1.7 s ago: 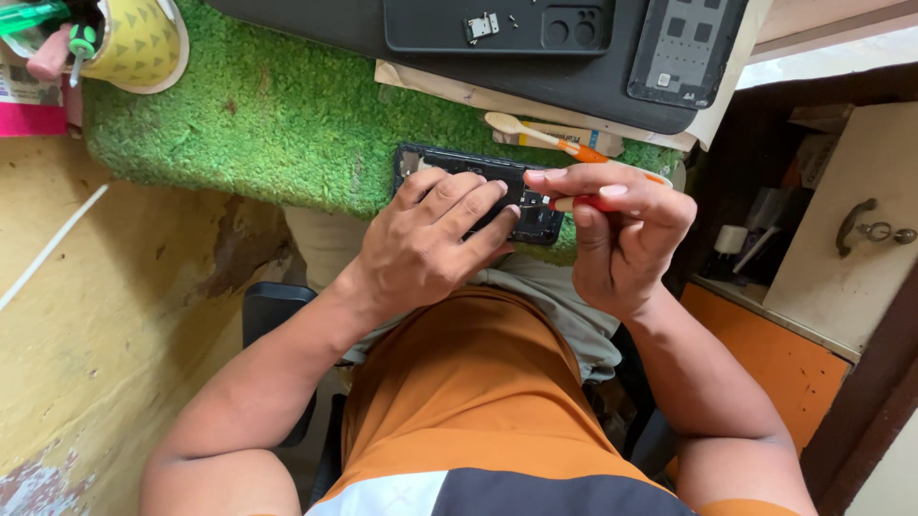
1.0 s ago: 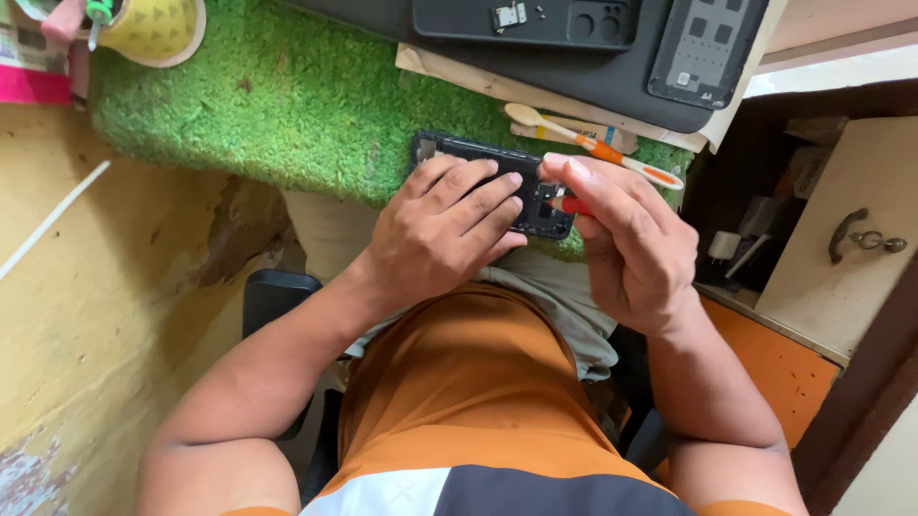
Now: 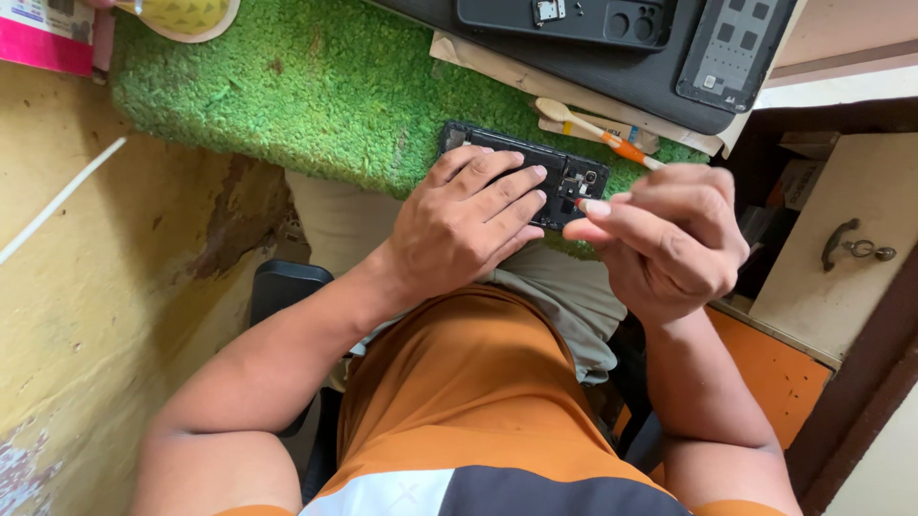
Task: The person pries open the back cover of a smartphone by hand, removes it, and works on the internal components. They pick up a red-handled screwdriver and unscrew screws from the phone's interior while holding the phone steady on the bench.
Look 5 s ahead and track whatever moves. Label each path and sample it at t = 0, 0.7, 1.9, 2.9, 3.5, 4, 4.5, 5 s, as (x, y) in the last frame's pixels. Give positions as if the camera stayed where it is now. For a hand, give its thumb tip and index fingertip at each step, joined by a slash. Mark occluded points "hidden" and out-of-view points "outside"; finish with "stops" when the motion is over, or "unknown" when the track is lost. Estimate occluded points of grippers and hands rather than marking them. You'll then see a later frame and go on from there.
black opened smartphone: (522, 178) (523, 178) (540, 157) (541, 128) (503, 145) (508, 156) (519, 179) (535, 179)
red-handled screwdriver: (595, 206) (630, 200) (802, 177) (586, 201) (579, 203) (579, 207) (793, 163) (662, 3)
left hand: (536, 233)/(537, 192) (537, 230)/(540, 192) (539, 120)/(516, 135) (518, 145)/(507, 102) (491, 165)/(487, 126) (493, 184)/(488, 141) (520, 227)/(521, 175) (523, 226)/(535, 179)
right hand: (566, 219)/(594, 195) (623, 186)/(657, 157) (810, 172)/(884, 143) (580, 199)/(567, 179) (579, 205)/(577, 180) (571, 200)/(581, 185) (774, 151)/(791, 147) outside

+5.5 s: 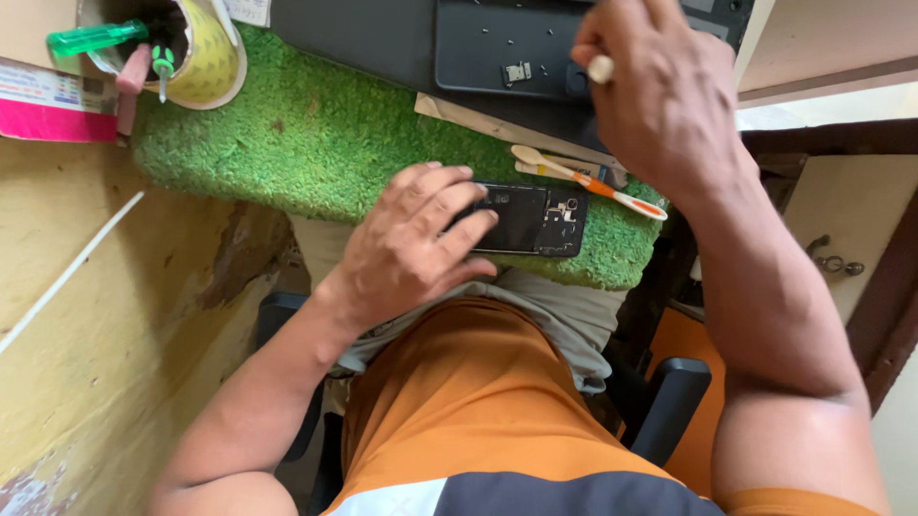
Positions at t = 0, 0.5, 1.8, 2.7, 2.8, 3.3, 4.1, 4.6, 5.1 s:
red-handled screwdriver: (600, 70) (616, 250) (654, 208) (623, 204) (624, 204) (628, 205) (628, 205) (633, 202) (640, 204)
left hand: (490, 268)/(489, 216) (512, 260)/(530, 235) (516, 257)/(545, 225) (520, 253)/(545, 223) (521, 252)/(547, 224) (524, 254)/(548, 222) (534, 252)/(556, 221) stops
right hand: (604, 56)/(603, 53) (586, 227)/(597, 222) (673, 204)/(708, 168) (633, 206)/(660, 186) (634, 209)/(660, 186) (636, 210)/(666, 184) (639, 210)/(666, 183) (643, 210)/(672, 182) (650, 210)/(679, 187)

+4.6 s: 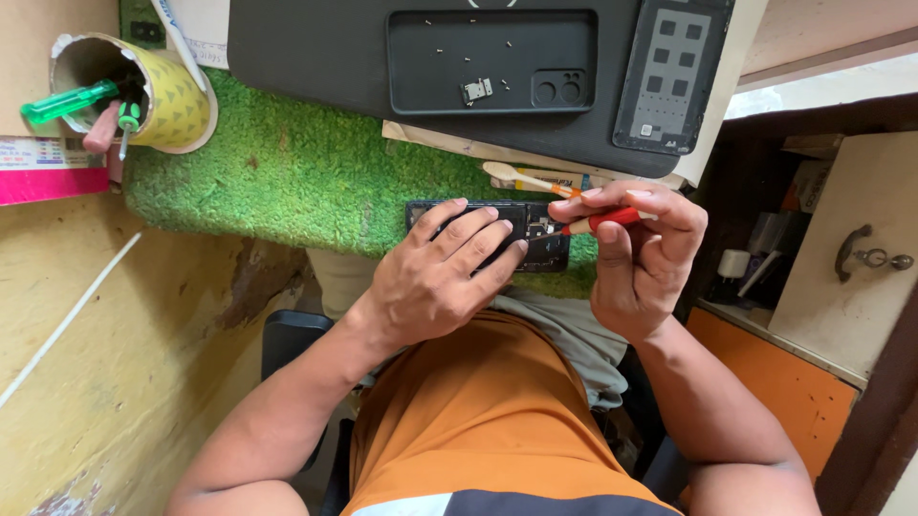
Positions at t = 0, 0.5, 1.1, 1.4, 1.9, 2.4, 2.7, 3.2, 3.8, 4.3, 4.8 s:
red-handled screwdriver: (595, 221) (605, 221) (575, 283) (557, 279) (578, 276) (511, 291) (528, 290) (559, 286) (604, 281) (578, 255) (558, 258)
left hand: (499, 273)/(520, 243) (504, 276)/(519, 236) (504, 278)/(515, 238) (501, 277)/(513, 235) (501, 277)/(514, 242) (499, 274)/(516, 245) (499, 277)/(515, 245) (491, 290)/(506, 257) (496, 285)/(509, 253) (496, 274)/(511, 245) (498, 275)/(513, 246)
right hand: (607, 228)/(633, 198) (616, 227)/(643, 202) (544, 267)/(544, 251) (542, 263)/(529, 245) (554, 252)/(549, 245) (604, 236)/(596, 243) (566, 266)/(568, 288) (465, 307)/(468, 298) (609, 286)/(660, 253) (588, 263)/(615, 246) (563, 252)/(574, 244)

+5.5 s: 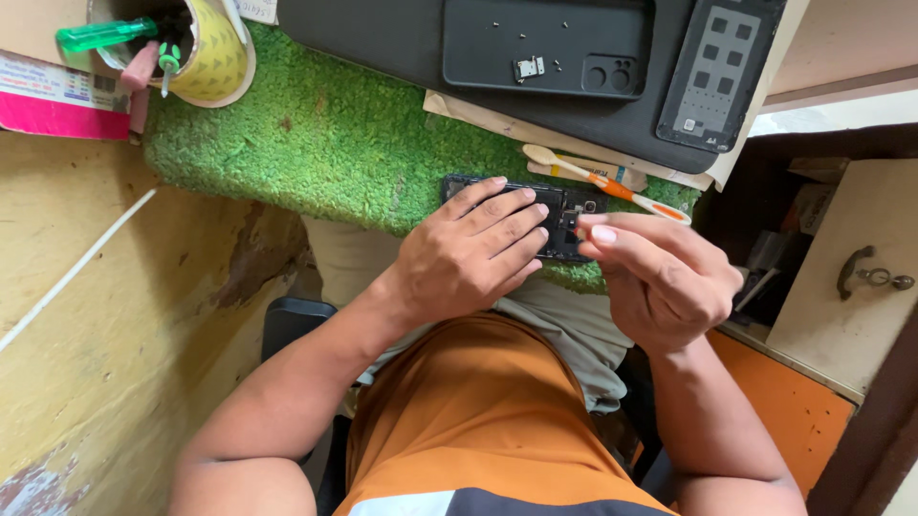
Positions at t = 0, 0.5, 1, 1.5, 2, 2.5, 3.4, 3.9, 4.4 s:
red-handled screwdriver: (585, 234) (590, 231) (586, 234) (674, 204) (604, 46) (560, 53) (611, 226) (597, 231) (719, 201)
left hand: (534, 259)/(541, 230) (533, 259)/(540, 230) (532, 263)/(540, 230) (530, 263)/(541, 222) (526, 268)/(534, 199) (518, 267)/(527, 197) (529, 281)/(553, 213) (527, 278)/(562, 215) (528, 273)/(565, 217)
right hand: (591, 231)/(598, 220) (578, 247)/(597, 220) (596, 230)/(598, 218) (670, 208)/(704, 173) (591, 49)/(590, 50) (567, 59)/(582, 38) (594, 226)/(603, 211) (591, 231)/(585, 211) (697, 206)/(728, 154)

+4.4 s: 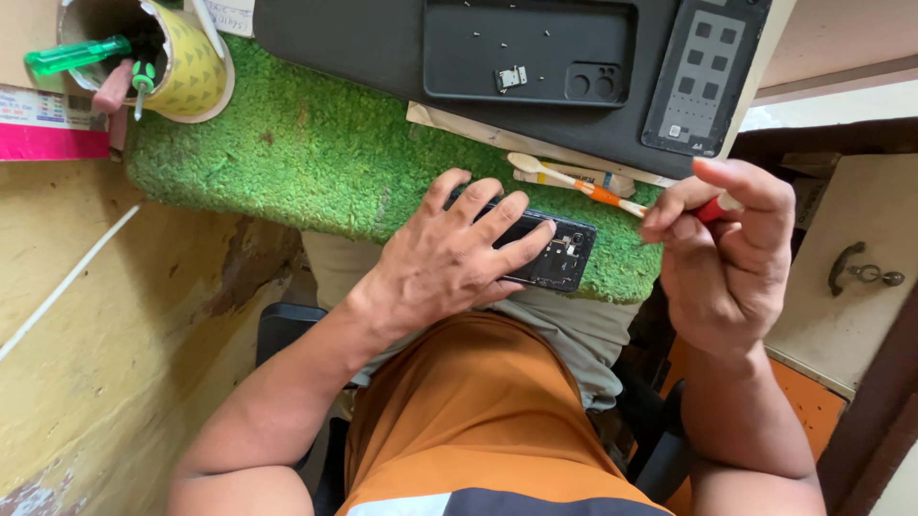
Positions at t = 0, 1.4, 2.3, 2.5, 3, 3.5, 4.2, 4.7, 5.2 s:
red-handled screwdriver: (703, 212) (588, 230) (592, 229) (589, 232) (577, 229) stops
left hand: (516, 282)/(551, 227) (521, 281)/(557, 223) (513, 289)/(537, 219) stops
right hand: (681, 216)/(711, 164) (563, 237)/(591, 199) (593, 236)/(601, 209) (595, 230)/(602, 222) (590, 226)/(589, 212) (586, 234)/(588, 215) (579, 232)/(588, 206) (581, 231)/(586, 220) (575, 226)/(591, 215)

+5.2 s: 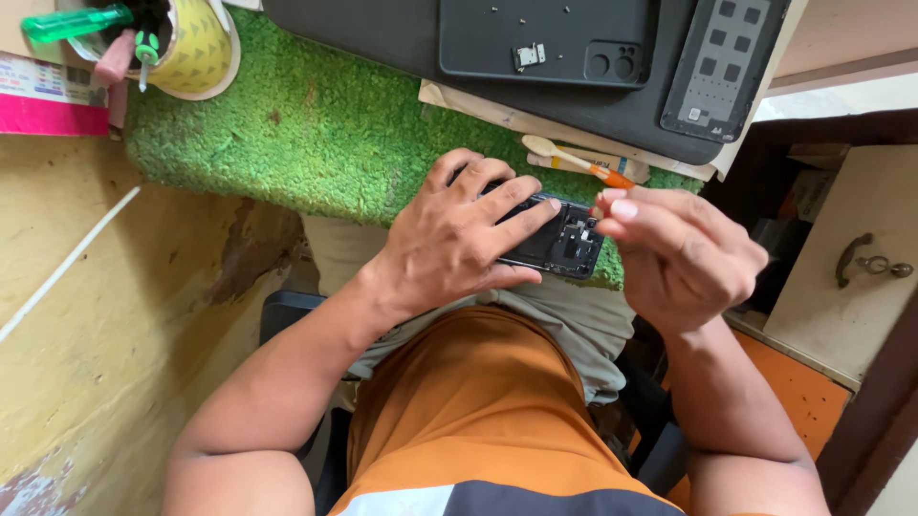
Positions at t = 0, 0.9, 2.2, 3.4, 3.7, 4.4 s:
black opened smartphone: (525, 225) (525, 227) (538, 233) (529, 221) (518, 218) (508, 215)
red-handled screwdriver: (604, 212) (601, 216) (708, 205) (702, 163) (623, 54) (576, 5)
left hand: (533, 279)/(552, 202) (535, 282)/(553, 204) (575, 216)/(561, 204) (557, 275)/(582, 196) (543, 274)/(564, 194) (522, 268)/(546, 208)
right hand: (598, 207)/(616, 195) (595, 209)/(609, 195) (706, 199)/(698, 163) (677, 149)/(679, 117) (609, 60)/(611, 51) outside

